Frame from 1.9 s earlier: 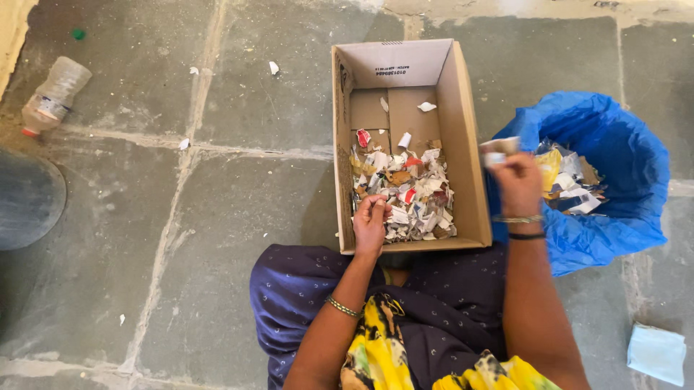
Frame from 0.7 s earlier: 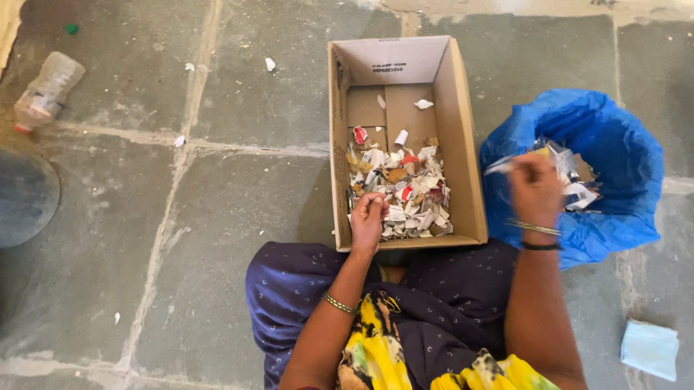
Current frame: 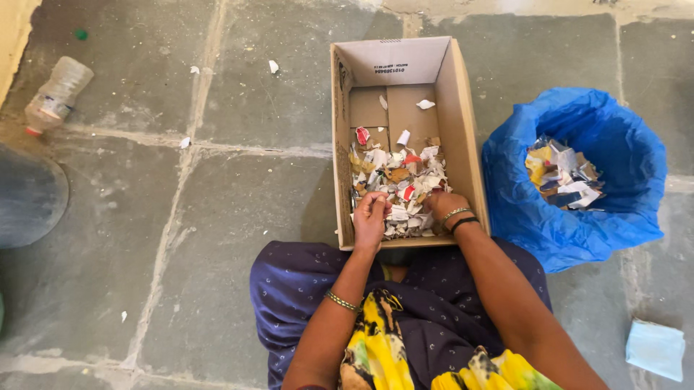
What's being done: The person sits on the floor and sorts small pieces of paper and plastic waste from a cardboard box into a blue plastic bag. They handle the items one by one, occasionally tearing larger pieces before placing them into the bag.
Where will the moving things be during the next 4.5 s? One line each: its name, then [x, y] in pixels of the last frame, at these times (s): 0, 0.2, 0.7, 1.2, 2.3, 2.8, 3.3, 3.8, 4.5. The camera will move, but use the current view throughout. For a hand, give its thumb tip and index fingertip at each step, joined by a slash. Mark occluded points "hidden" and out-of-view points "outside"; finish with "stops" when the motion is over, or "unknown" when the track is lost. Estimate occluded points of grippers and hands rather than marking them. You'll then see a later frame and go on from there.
white paper piece: hidden [424, 209] [415, 210] [395, 207] [399, 207] [521, 170] hidden hidden hidden
left hand: [382, 198]/[387, 196] [382, 198]/[387, 196] [402, 210]/[405, 202] [391, 206]/[398, 200] [393, 208]/[399, 199] [386, 201]/[394, 194] [380, 198]/[386, 196] [382, 196]/[388, 194] [373, 194]/[378, 191]
right hand: [433, 212]/[428, 209] [432, 209]/[430, 204] [426, 209]/[422, 206] [584, 174]/[612, 159] [428, 212]/[425, 184] [519, 170]/[520, 168] [432, 201]/[427, 195] [425, 200]/[426, 198] [399, 222]/[392, 201]

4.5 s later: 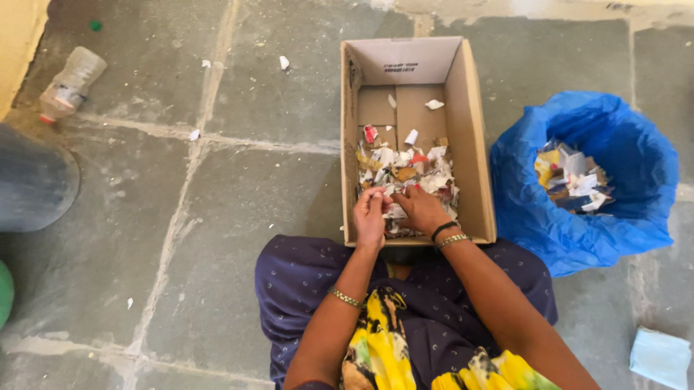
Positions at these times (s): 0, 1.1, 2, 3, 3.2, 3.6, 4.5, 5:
small off-white paper scrap: hidden hidden [425, 187] [404, 203] [399, 205] [401, 205] hidden hidden
left hand: [378, 193]/[383, 190] [382, 195]/[387, 193] [385, 195]/[390, 193] [396, 205]/[405, 198] [394, 204]/[403, 200] [396, 205]/[399, 197] [408, 210]/[411, 211] [357, 200]/[371, 194]
right hand: [403, 222]/[396, 201] [588, 173]/[590, 162] [437, 193]/[434, 194] [550, 171]/[565, 156] [436, 198]/[433, 188] [414, 218]/[412, 204] [455, 194]/[454, 186] [386, 228]/[381, 205]

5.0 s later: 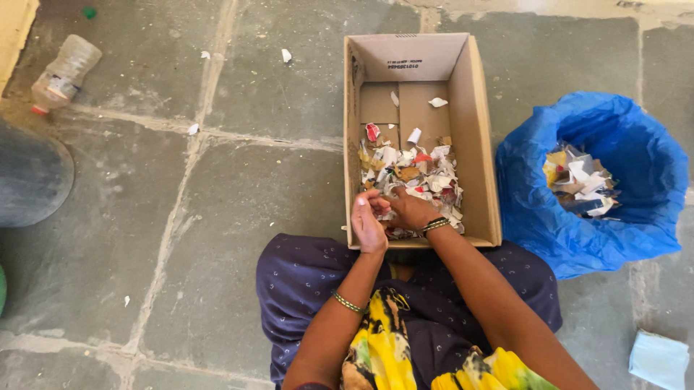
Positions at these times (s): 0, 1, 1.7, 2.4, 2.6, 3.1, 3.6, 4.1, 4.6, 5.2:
white paper strip: hidden [401, 195] [405, 199] [510, 184] [584, 177] hidden hidden hidden hidden hidden
left hand: [361, 198]/[376, 192] [405, 201]/[403, 203] [406, 204]/[405, 206] [401, 200]/[404, 196] [399, 202]/[403, 198] [414, 221]/[414, 212] [416, 247]/[411, 231] [388, 215]/[393, 206] [389, 194]/[392, 186] [381, 216]/[380, 207]
right hand: [389, 227]/[385, 203] [437, 203]/[435, 199] [582, 176]/[582, 161] [506, 185]/[507, 179] [574, 176]/[582, 169] [453, 159]/[448, 145] [410, 188]/[416, 174] [449, 218]/[438, 211] [447, 220]/[438, 211] [434, 224]/[428, 214]

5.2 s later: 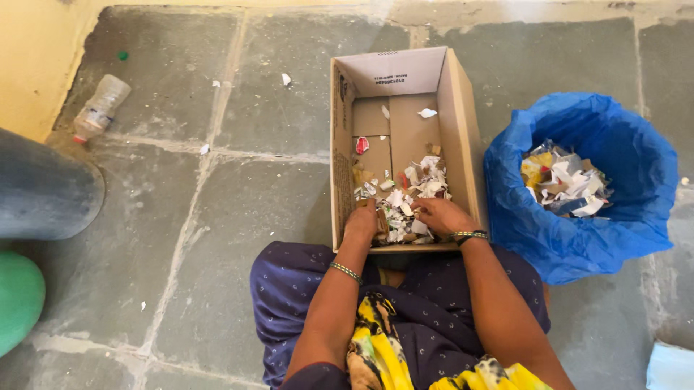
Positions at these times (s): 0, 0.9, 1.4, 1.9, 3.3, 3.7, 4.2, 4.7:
brown cardboard piece: hidden [397, 200] [407, 200] [405, 196] [506, 163] [570, 171] [558, 181] [558, 181]
blue and white wrapper: hidden hidden [387, 226] [387, 226] [382, 214] [380, 212] [381, 213] [407, 194]
left hand: [372, 212]/[372, 204] [382, 200]/[382, 195] [397, 211]/[394, 198] [393, 207]/[396, 198] [391, 203]/[395, 204] [382, 208]/[393, 198] [380, 202]/[367, 168] [395, 208]/[399, 203]
right hand: [418, 217]/[414, 208] [418, 211]/[414, 198] [422, 199]/[421, 192] [422, 199]/[419, 193] [510, 176]/[516, 158] [578, 179]/[604, 157] [456, 176]/[455, 166] [416, 187]/[415, 182]

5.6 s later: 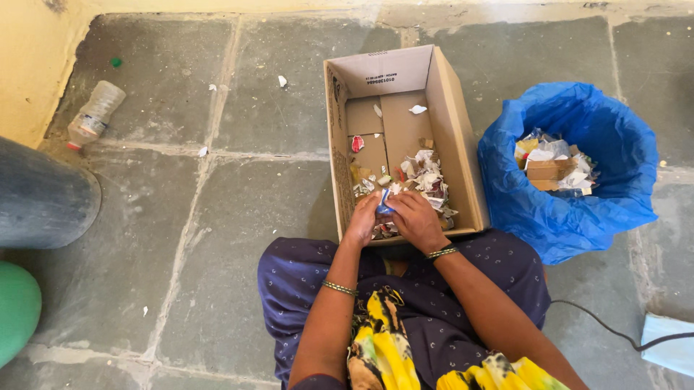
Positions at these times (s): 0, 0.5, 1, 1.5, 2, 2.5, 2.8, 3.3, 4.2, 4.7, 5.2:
blue and white wrapper: [385, 204] [394, 203] [524, 148] hidden hidden hidden hidden hidden hidden hidden hidden
small white paper slip: hidden hidden [435, 203] [435, 203] [426, 196] [397, 201] [393, 203] [488, 154] hidden hidden hidden
red and yellow wrapper: hidden hidden hidden hidden hidden hidden hidden hidden hidden [413, 193] [393, 205]
left hand: [377, 193]/[389, 196] [388, 202]/[396, 200] [371, 193]/[376, 186] [360, 192]/[366, 188] [375, 194]/[380, 191] [391, 205]/[394, 202] [389, 204]/[392, 199] [379, 198]/[385, 195] [372, 195]/[376, 191] [384, 195]/[388, 191] [384, 201]/[388, 199]
right hand: [392, 213]/[386, 201] [400, 206]/[402, 200] [520, 155]/[533, 148] [451, 184]/[447, 179] [432, 194]/[431, 193] [407, 206]/[403, 199] [400, 209]/[395, 204] [496, 165]/[499, 163] [396, 207]/[389, 194] [420, 187]/[419, 184] [402, 203]/[395, 200]

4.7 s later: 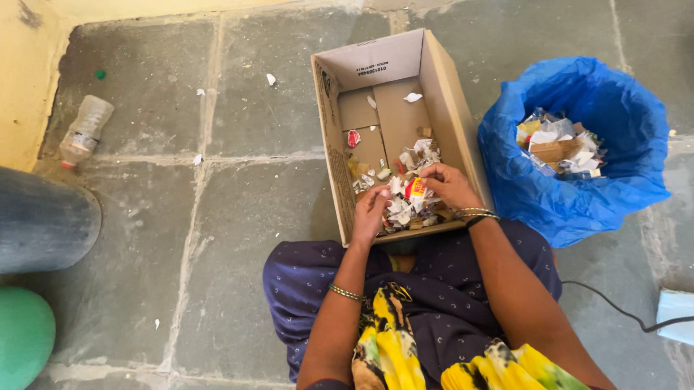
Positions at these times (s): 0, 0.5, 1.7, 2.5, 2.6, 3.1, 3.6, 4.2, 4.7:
red and yellow wrapper: [415, 188] [396, 203] [577, 153] [577, 153] [577, 153] [577, 153] [577, 153] [577, 153] hidden
small tan cardboard scrap: hidden hidden [427, 201] [412, 201] [418, 196] [563, 144] [555, 135] [555, 135] hidden
left hand: [386, 193]/[389, 188] [386, 199]/[390, 196] [384, 196]/[390, 194] [400, 201]/[403, 194] [398, 201]/[401, 194] [393, 201]/[398, 195] [390, 200]/[396, 195] [406, 207]/[407, 203] [395, 199]/[397, 198]
right hand: [423, 182]/[421, 179] [405, 200]/[398, 197] [442, 195]/[436, 189] [422, 198]/[416, 196] [427, 194]/[421, 191] [578, 151]/[578, 135] [439, 198]/[437, 196] [421, 201]/[419, 196] [550, 146]/[546, 135]

